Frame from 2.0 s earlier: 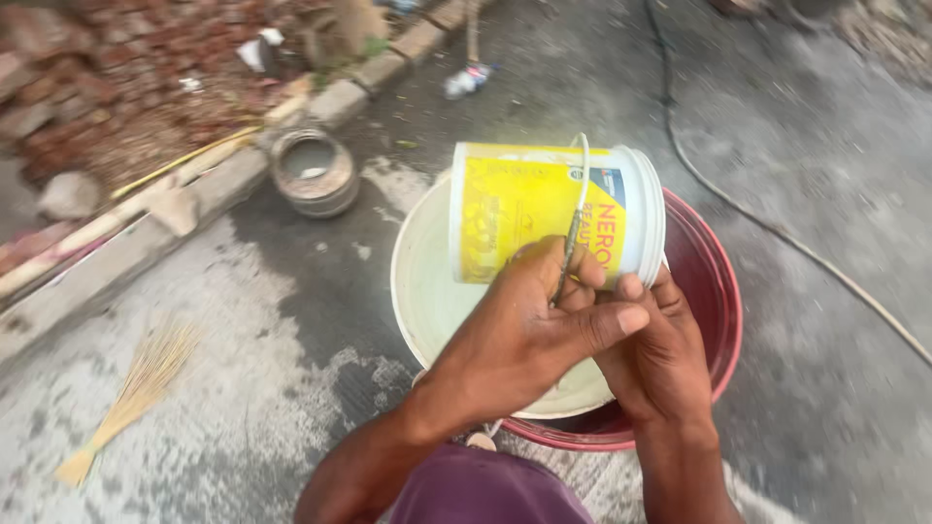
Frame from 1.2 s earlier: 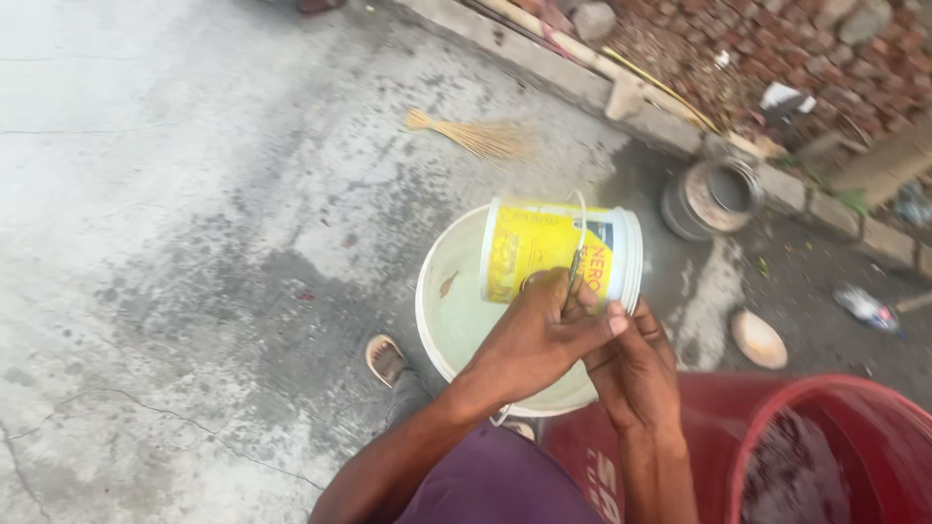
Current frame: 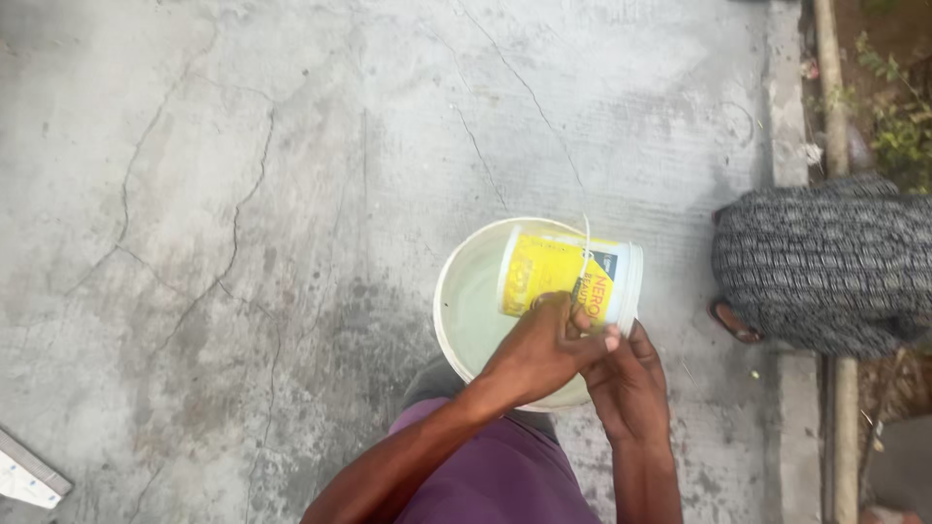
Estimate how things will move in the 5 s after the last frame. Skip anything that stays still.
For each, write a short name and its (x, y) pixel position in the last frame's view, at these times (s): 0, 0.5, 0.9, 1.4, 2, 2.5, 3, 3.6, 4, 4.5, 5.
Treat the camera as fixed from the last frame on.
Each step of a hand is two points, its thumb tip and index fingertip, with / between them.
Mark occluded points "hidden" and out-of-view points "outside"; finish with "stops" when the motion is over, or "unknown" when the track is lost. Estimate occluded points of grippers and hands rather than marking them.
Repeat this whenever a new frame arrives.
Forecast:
large white bucket: (529, 313) (541, 315) (552, 320) (552, 327) outside (540, 374) outside outside outside outside outside
small yellow paint tub: (569, 281) (576, 284) (576, 288) (582, 288) outside (575, 325) outside outside outside outside outside
left hand: (619, 335)/(578, 331) (626, 342)/(585, 337) (633, 345)/(590, 341) (645, 350)/(596, 341) outside (638, 400)/(586, 385) outside outside outside outside outside
right hand: (610, 330)/(603, 309) (614, 335)/(607, 320) (615, 338)/(611, 324) (620, 342)/(617, 337) outside (615, 381)/(616, 384) (684, 4)/(683, 7) outside outside outside outside

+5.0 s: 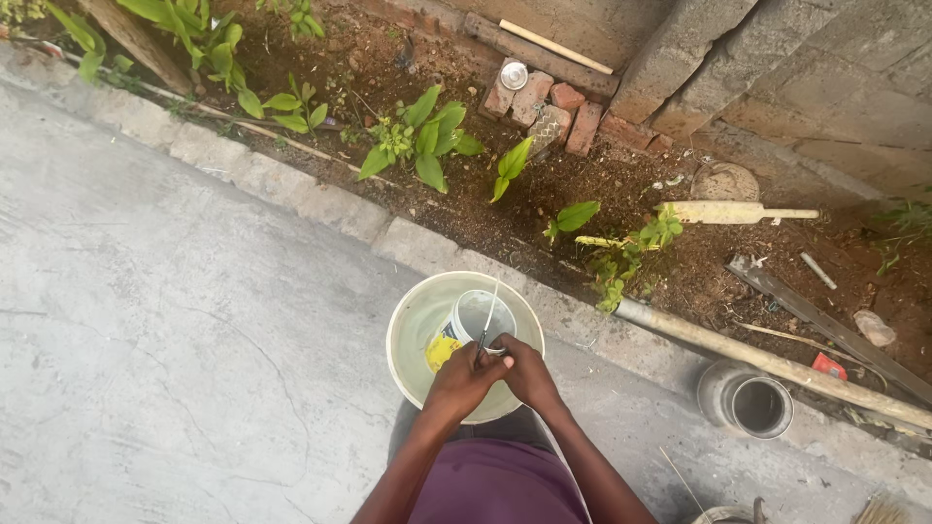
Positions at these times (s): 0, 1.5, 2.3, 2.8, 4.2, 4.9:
large white bucket: (465, 348) (446, 204) (461, 218) (466, 216) (471, 225) (473, 227)
small yellow paint tub: (472, 329) (550, 223) (612, 273) (623, 278) (622, 274) (574, 225)
left hand: (510, 361)/(486, 371) (471, 218)/(444, 234) (483, 232)/(456, 245) (487, 231)/(462, 244) (494, 240)/(468, 250) (496, 234)/(476, 257)
right hand: (491, 360)/(493, 356) (552, 264)/(561, 260) (607, 275)/(622, 272) (617, 276)/(633, 274) (610, 250)/(632, 258) (579, 248)/(595, 259)

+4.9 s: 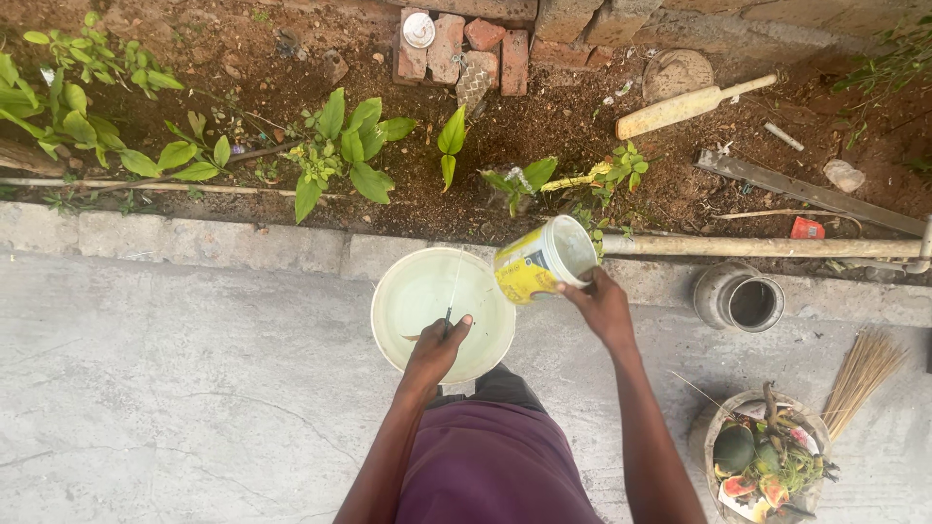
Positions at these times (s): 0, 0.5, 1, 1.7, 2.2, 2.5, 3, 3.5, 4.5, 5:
large white bucket: (443, 316) (448, 315) (450, 332) (424, 317) (401, 309) (396, 306) (393, 309) (379, 306) (374, 264) (387, 240)
small yellow paint tub: (545, 259) (471, 325) (456, 334) (470, 296) (447, 257) (441, 259) (435, 258) (424, 258) (414, 223) (423, 208)
left hand: (469, 317)/(456, 345) (469, 321)/(472, 343) (475, 335)/(468, 355) (437, 308)/(446, 336) (417, 303)/(416, 337) (409, 302)/(412, 335) (406, 301)/(411, 333) (391, 300)/(398, 330) (379, 260)/(390, 292) (392, 235)/(406, 267)
right hand: (557, 289)/(576, 287) (475, 344)/(493, 334) (463, 320)/(477, 323) (482, 330)/(492, 317) (457, 262)/(475, 257) (450, 256)/(466, 253) (444, 251)/(460, 251) (432, 245)/(447, 242) (423, 207)/(436, 211) (433, 185)/(448, 191)

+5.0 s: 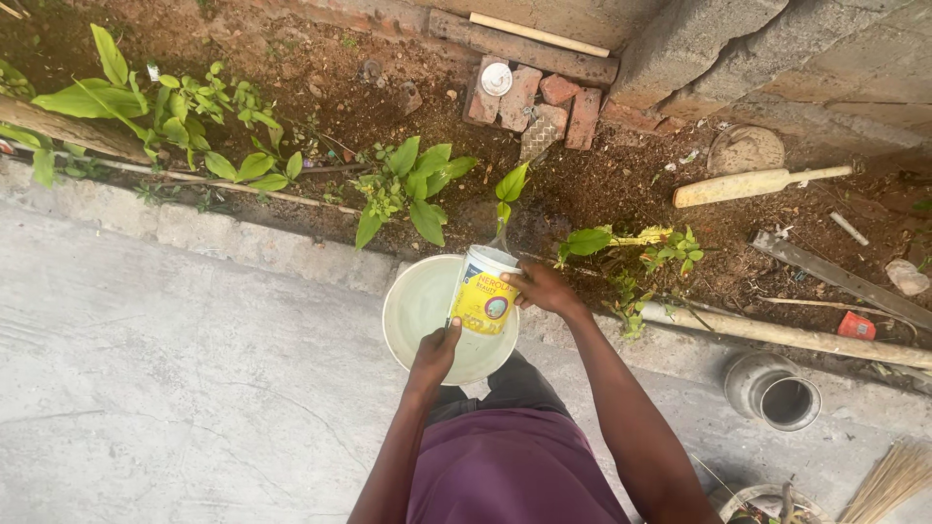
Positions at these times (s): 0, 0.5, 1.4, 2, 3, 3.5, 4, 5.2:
large white bucket: (450, 320) (449, 310) (439, 313) (441, 318) (438, 318) (440, 310) (451, 309) (484, 312)
small yellow paint tub: (486, 291) (484, 286) (476, 282) (445, 331) (455, 318) (496, 314) (556, 308) (583, 288)
left hand: (456, 320)/(463, 345) (459, 313)/(465, 341) (439, 316)/(449, 347) (439, 329)/(452, 353) (436, 331)/(450, 357) (434, 324)/(449, 346) (453, 320)/(461, 336) (492, 321)/(486, 343)
right hand: (501, 275)/(511, 275) (502, 266)/(510, 271) (493, 313)/(507, 304) (455, 321)/(471, 319) (472, 349)/(478, 336) (514, 356)/(519, 342) (557, 348)/(568, 340) (587, 303)/(598, 291)

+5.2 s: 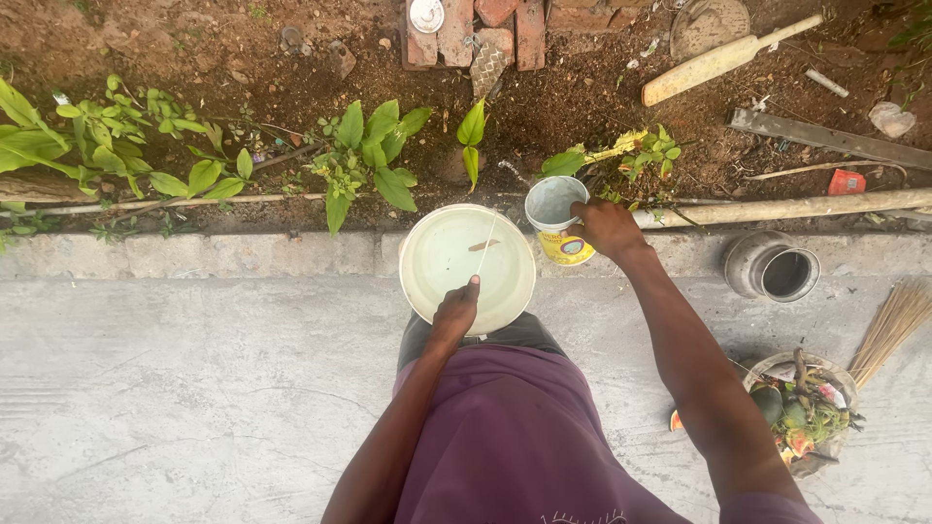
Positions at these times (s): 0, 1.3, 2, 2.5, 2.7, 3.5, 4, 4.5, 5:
large white bucket: (467, 269) (465, 265) (460, 261) (458, 259) (457, 259) (456, 260) (448, 267) (446, 278) (442, 281)
small yellow paint tub: (561, 220) (567, 218) (569, 210) (569, 205) (570, 203) (547, 178) (495, 272) (462, 282) (468, 270)
left hand: (476, 276)/(477, 298) (474, 272)/(479, 293) (470, 267)/(473, 286) (467, 265)/(472, 291) (467, 265)/(472, 292) (463, 269)/(470, 296) (457, 278)/(467, 302) (455, 295)/(466, 313) (451, 303)/(464, 322)
right hand: (567, 234)/(577, 218) (560, 224)/(566, 201) (557, 211)/(566, 194) (554, 205)/(562, 185) (553, 202)/(564, 184) (553, 196)/(571, 177) (515, 303)/(524, 290) (470, 270)/(483, 259) (468, 271)/(478, 260)

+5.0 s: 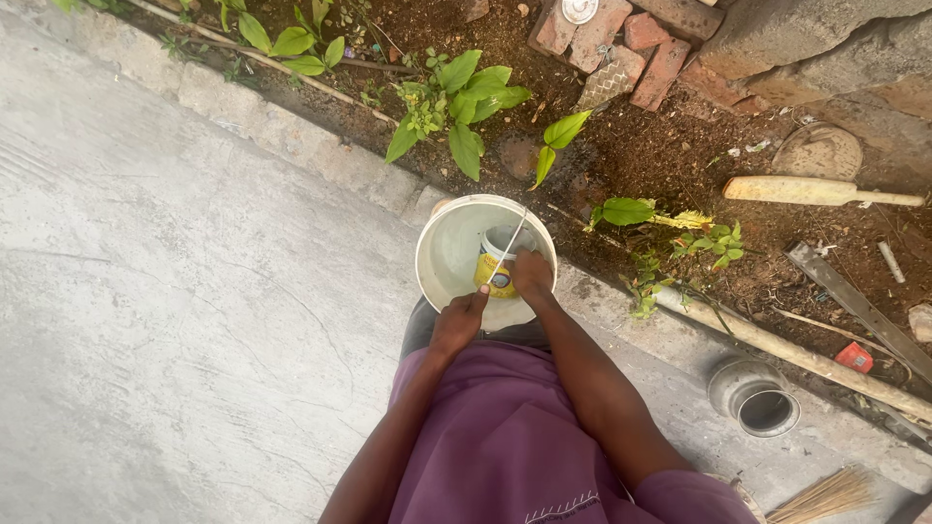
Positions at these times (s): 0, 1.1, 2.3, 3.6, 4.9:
large white bucket: (485, 262) (454, 260) (369, 210) (378, 234) (381, 233)
small yellow paint tub: (502, 262) (508, 268) (501, 161) (532, 198) (527, 189)
left hand: (484, 287)/(483, 309) (453, 274)/(458, 299) (365, 227)/(376, 256) (376, 254)/(390, 281) (379, 250)/(393, 277)
right hand: (503, 264)/(516, 258) (532, 308)/(534, 293) (506, 208)/(512, 196) (528, 208)/(542, 194) (518, 195)/(534, 180)

